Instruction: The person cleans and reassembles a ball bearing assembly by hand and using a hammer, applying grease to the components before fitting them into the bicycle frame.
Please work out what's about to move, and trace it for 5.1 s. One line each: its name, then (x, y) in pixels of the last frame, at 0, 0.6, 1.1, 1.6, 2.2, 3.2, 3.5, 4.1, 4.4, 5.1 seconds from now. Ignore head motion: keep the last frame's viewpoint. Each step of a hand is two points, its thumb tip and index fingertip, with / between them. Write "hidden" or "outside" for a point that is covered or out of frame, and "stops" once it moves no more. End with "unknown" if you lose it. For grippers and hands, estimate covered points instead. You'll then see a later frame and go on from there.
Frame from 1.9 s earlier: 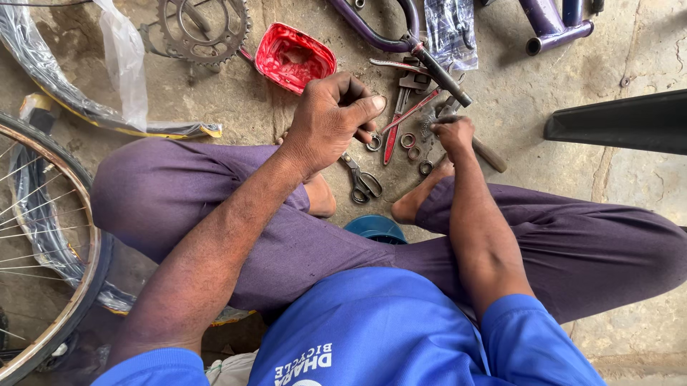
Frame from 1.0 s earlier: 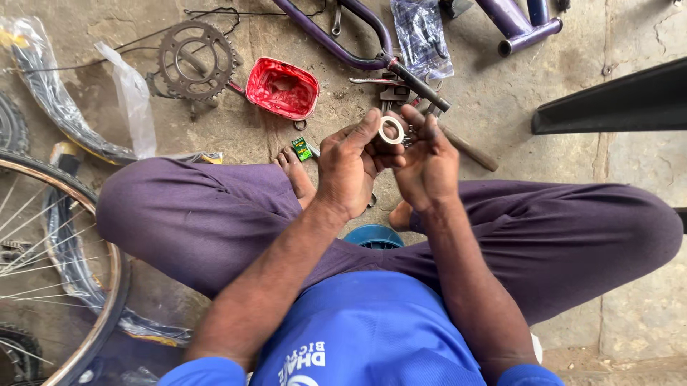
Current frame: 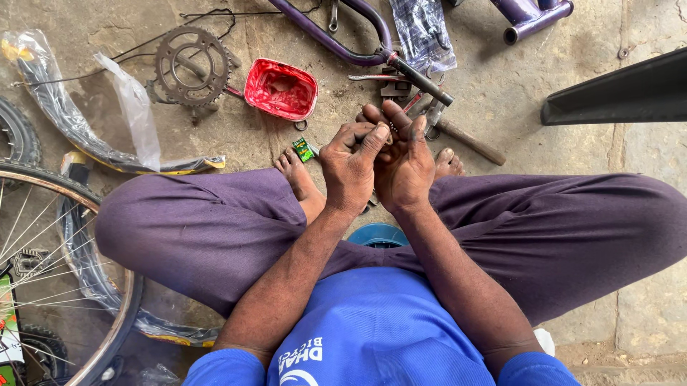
left hand: (381, 130)/(384, 135) (383, 134)/(383, 136) (370, 135)/(382, 134) (373, 122)/(379, 130) (377, 127)/(381, 134) (372, 121)/(378, 125) (377, 123)/(379, 130) (378, 130)/(381, 131) (371, 129)/(377, 127) (371, 116)/(376, 123)
right hand: (428, 121)/(388, 104) (422, 123)/(383, 105) (423, 111)/(408, 97) (426, 119)/(385, 108) (419, 120)/(381, 108) (427, 116)/(386, 108) (417, 118)/(382, 106) (413, 107)/(388, 102) (423, 101)/(404, 96) (423, 116)/(384, 104)

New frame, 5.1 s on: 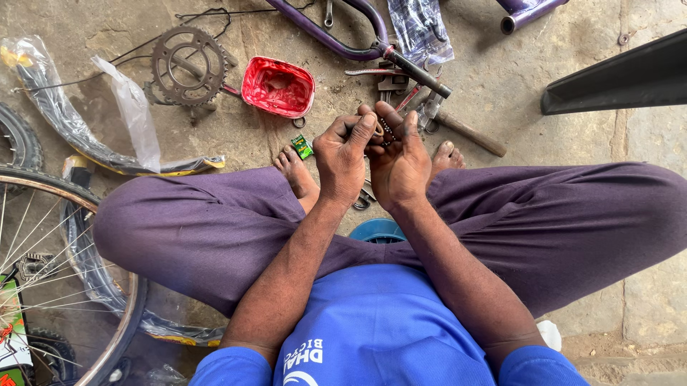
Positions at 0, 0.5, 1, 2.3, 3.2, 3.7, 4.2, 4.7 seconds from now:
handful of small steel bearing balls: (388, 131) (388, 135) (407, 127) hidden hidden (399, 133) (396, 139) (403, 138)
left hand: (367, 119)/(373, 126) (373, 123)/(375, 130) (363, 128)/(370, 125) (373, 130)/(376, 133) (381, 130)/(381, 135) (369, 129)/(377, 135) (381, 133)/(382, 135) (381, 136)/(383, 138)
right hand: (420, 116)/(381, 106) (413, 118)/(375, 108) (422, 107)/(400, 101) (406, 110)/(385, 107) (421, 120)/(382, 110) (424, 119)/(393, 110) (426, 122)/(389, 109) (425, 120)/(396, 111)

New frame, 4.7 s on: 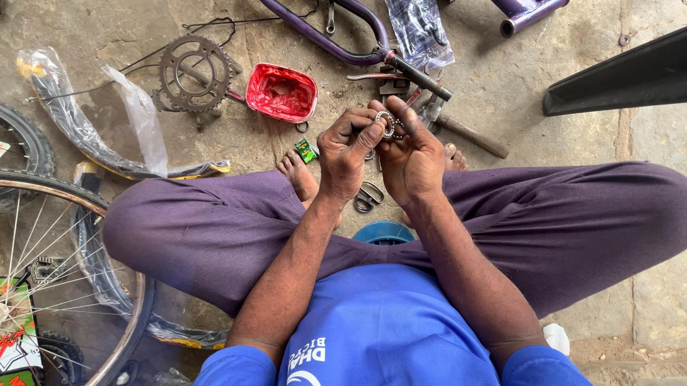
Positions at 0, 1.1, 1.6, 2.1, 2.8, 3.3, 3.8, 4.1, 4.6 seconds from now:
greased metal bearing race ring: (383, 124) (393, 131) (388, 130) (392, 131) (364, 86) (337, 111) (327, 107) stops
handful of small steel bearing balls: (399, 129) (400, 134) (398, 135) (400, 136) (443, 115) (503, 104) (518, 99) (488, 96) (440, 106)
left hand: (377, 127)/(379, 129) (380, 135)/(382, 138) (381, 136)/(381, 138) (385, 136)/(383, 140) (359, 90)/(362, 96) (339, 117)/(338, 124) (343, 130)/(341, 132) (384, 153)/(392, 141) (400, 159)/(403, 149)
right hand: (422, 110)/(392, 101) (412, 114)/(388, 108) (429, 119)/(389, 114) (431, 122)/(391, 111) (474, 92)/(443, 93) (554, 87)/(519, 91) (556, 79)/(532, 85) (505, 80)/(497, 66) (454, 89)/(438, 84)

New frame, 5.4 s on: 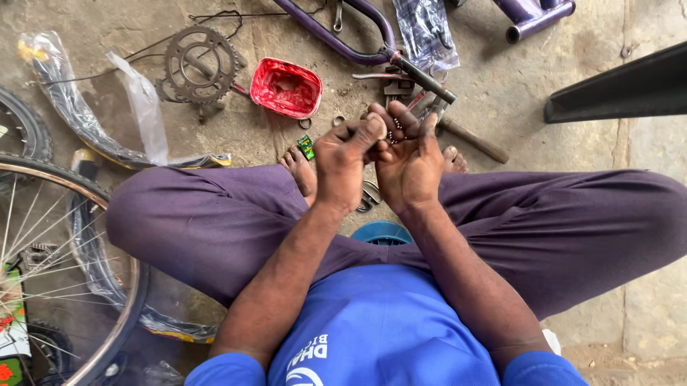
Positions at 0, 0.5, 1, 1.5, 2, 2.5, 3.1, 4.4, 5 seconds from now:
handful of small steel bearing balls: (395, 131) (393, 132) (399, 132) (404, 132) (392, 128) (410, 126) (429, 123) hidden hidden
left hand: (372, 122)/(379, 129) (374, 121)/(381, 127) (377, 128)/(382, 129) (365, 125)/(379, 128) (377, 125)/(381, 129) (382, 128)/(382, 133) (374, 135)/(377, 130) (380, 131)/(383, 134) (374, 127)/(384, 130)
right hand: (440, 118)/(396, 109) (421, 115)/(384, 105) (421, 110)/(386, 105) (418, 117)/(407, 105) (425, 119)/(387, 111) (419, 120)/(385, 110) (441, 107)/(422, 104) (424, 118)/(389, 110) (419, 111)/(405, 107)

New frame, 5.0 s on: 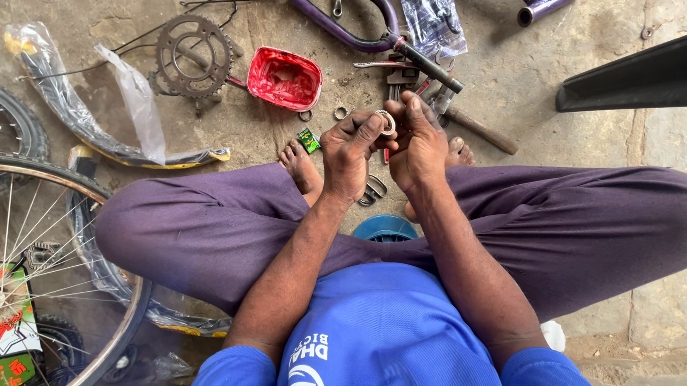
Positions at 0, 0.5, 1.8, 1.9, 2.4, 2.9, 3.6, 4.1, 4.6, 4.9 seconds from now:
greased metal bearing race ring: (383, 122) (381, 125) (387, 133) (387, 127) (370, 122) (369, 125) (366, 125) (370, 121) stops
small clear plastic packet of bearing balls: (438, 103) (438, 103) (438, 103) (438, 103) (438, 103) (407, 118) (401, 106) (383, 105) (414, 121) (430, 110)
left hand: (373, 121)/(383, 123) (372, 115)/(379, 124) (365, 124)/(384, 128) (366, 121)/(386, 130) (347, 116)/(364, 122) (350, 119)/(366, 124) (348, 119)/(361, 125) (350, 117)/(364, 123) (357, 119)/(370, 124) (356, 119)/(369, 121)
right hand: (418, 103)/(404, 98) (425, 108)/(385, 104) (467, 79)/(438, 84) (455, 80)/(433, 85) (473, 90)/(471, 98) (426, 116)/(430, 116) (422, 102)/(419, 96) (407, 93)/(400, 93) (428, 114)/(432, 112) (456, 92)/(450, 98)

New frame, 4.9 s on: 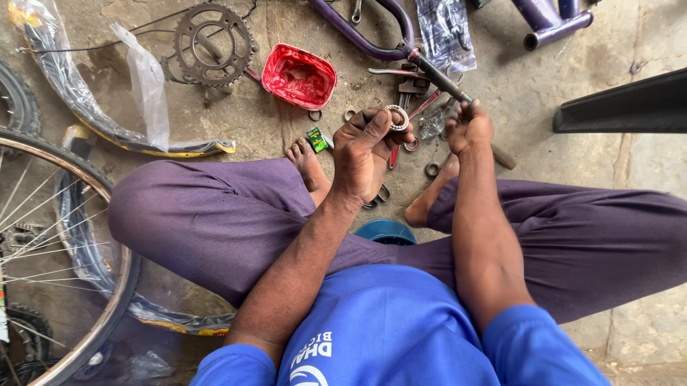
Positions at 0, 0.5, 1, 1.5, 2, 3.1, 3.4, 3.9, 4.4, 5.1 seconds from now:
greased metal bearing race ring: (396, 118) (396, 122) (395, 120) (404, 129) (402, 124) (409, 123) (402, 127) (404, 126) (403, 130) (393, 136)
handful of small steel bearing balls: hidden (431, 125) (424, 121) (416, 117) (410, 121) (414, 120) (415, 119) hidden hidden hidden
left hand: (381, 115)/(393, 119) (375, 111)/(392, 120) (379, 113)/(390, 119) (395, 116)/(404, 123) (393, 115)/(398, 123) (389, 115)/(407, 120) (396, 114)/(402, 121) (400, 117)/(401, 126) (389, 121)/(394, 132) (370, 115)/(385, 133)
right hand: (469, 99)/(462, 105) (445, 102)/(422, 100) (430, 112)/(418, 103) (447, 112)/(410, 103) (436, 113)/(401, 104) (439, 108)/(428, 100) (453, 110)/(409, 103) (440, 114)/(402, 100) (438, 114)/(412, 98) (412, 144)/(413, 105)

